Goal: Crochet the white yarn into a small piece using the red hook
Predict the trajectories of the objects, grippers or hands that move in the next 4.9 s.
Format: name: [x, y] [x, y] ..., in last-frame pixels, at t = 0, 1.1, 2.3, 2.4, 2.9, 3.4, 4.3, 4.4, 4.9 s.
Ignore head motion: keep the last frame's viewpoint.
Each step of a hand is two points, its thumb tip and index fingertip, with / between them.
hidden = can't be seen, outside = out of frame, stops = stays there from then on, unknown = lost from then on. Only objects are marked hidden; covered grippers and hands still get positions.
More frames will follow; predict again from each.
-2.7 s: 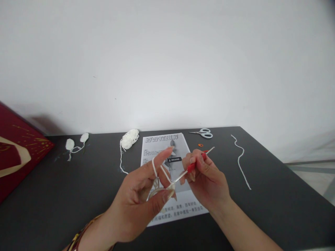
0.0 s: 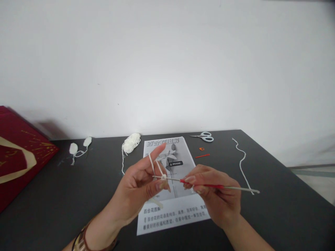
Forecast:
red-handled crochet hook: [204, 184] [176, 188] [217, 176] [214, 172] [193, 165] [182, 191] [206, 174] [205, 174] [209, 177]
white crocheted yarn piece in progress: [163, 181] [164, 174] [164, 183] [164, 184] [166, 178] [163, 175] [156, 187] [156, 190] [155, 199]
left hand: [165, 181]/[163, 147] [159, 169]/[149, 139] [163, 181]/[163, 147] [164, 181]/[165, 149] [167, 176]/[161, 145] [164, 172]/[159, 147] [154, 189]/[167, 154] [153, 193]/[169, 155] [151, 201]/[172, 166]
right hand: [194, 189]/[191, 184] [181, 204]/[173, 195] [215, 175]/[208, 176] [214, 169]/[207, 172] [192, 160]/[186, 163] [185, 202]/[171, 189] [206, 175]/[201, 173] [207, 175]/[202, 174] [211, 177]/[206, 179]

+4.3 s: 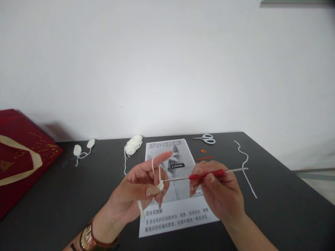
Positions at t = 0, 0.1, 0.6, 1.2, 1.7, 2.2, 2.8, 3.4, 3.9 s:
red-handled crochet hook: [207, 175] [207, 175] [210, 178] [188, 168] [184, 167] [181, 148] [183, 154] [181, 158] [184, 159]
white crocheted yarn piece in progress: [159, 188] [159, 190] [158, 198] [166, 183] [160, 180] [156, 162] [156, 167] [155, 169] [156, 171]
left hand: [157, 189]/[169, 155] [156, 193]/[171, 157] [154, 201]/[174, 167] [169, 186]/[174, 159] [162, 183]/[168, 157] [157, 164]/[164, 140] [157, 168]/[165, 145] [156, 170]/[164, 149] [158, 174]/[167, 152]
right hand: [207, 176]/[202, 174] [208, 176]/[203, 175] [212, 178]/[207, 180] [187, 163]/[182, 167] [184, 164]/[179, 164] [180, 147]/[174, 147] [181, 153]/[178, 152] [179, 157]/[176, 156] [179, 161]/[178, 159]

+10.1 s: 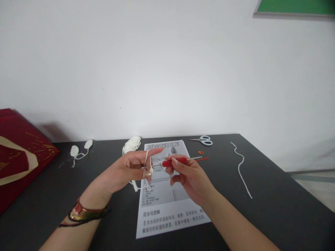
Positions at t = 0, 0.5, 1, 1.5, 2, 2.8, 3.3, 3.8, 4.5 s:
red-handled crochet hook: [174, 162] [175, 162] [175, 161] [175, 161] [176, 160] [176, 161] [176, 161] [178, 160] [181, 157]
left hand: [151, 174]/[161, 151] [151, 174]/[161, 151] [151, 174]/[161, 151] [153, 174]/[162, 152] [153, 175]/[162, 152] [153, 174]/[162, 152] [155, 173]/[163, 151] [157, 174]/[165, 150] [160, 169]/[163, 146]
right hand: [172, 160]/[167, 159] [172, 160]/[168, 159] [173, 160]/[168, 159] [173, 158]/[169, 159] [173, 158]/[169, 158] [174, 158]/[169, 159] [174, 158]/[169, 158] [175, 158]/[172, 158] [177, 154]/[176, 154]

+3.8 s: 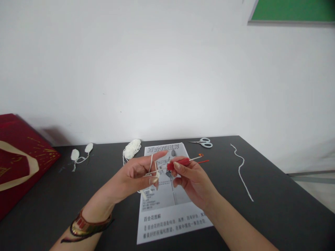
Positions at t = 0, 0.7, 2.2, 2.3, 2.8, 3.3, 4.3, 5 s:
red-handled crochet hook: [178, 164] [182, 161] [190, 167] [191, 168] [200, 168] [204, 170] [203, 201] [183, 167]
white crocheted yarn piece in progress: [155, 175] [157, 172] [160, 189] [160, 190] [161, 194] [163, 194] [156, 186] [164, 181]
left hand: [158, 179]/[166, 154] [161, 174]/[164, 150] [166, 195]/[173, 165] [166, 196]/[173, 166] [167, 202]/[177, 170] [169, 200]/[179, 172] [169, 187]/[179, 168] [157, 189]/[170, 179]
right hand: [175, 162]/[172, 162] [178, 159]/[176, 159] [188, 164]/[188, 169] [190, 165]/[189, 170] [198, 165]/[197, 170] [202, 169]/[201, 170] [189, 200]/[184, 202] [184, 161]/[184, 166]

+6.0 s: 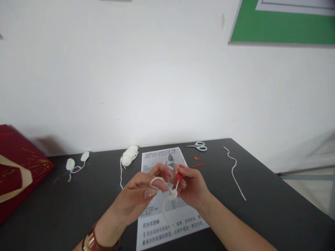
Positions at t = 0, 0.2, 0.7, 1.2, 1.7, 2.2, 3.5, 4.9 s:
red-handled crochet hook: [180, 175] [179, 173] [177, 168] [176, 167] [181, 165] [186, 163] [188, 163] [181, 166]
white crocheted yarn piece in progress: [167, 200] [162, 187] [155, 176] [155, 175] [154, 176] [155, 179] [154, 180] [154, 177]
left hand: [156, 190]/[166, 190] [171, 199]/[175, 165] [163, 173]/[157, 152] [162, 170]/[151, 150] [165, 174]/[155, 154] [165, 176]/[154, 155] [165, 175]/[150, 155] [166, 180]/[157, 157]
right hand: [178, 169]/[182, 178] [177, 166]/[178, 173] [176, 164]/[175, 168] [176, 163]/[173, 166] [180, 161]/[180, 166] [184, 160]/[183, 164] [184, 162]/[183, 166] [179, 163]/[180, 167]

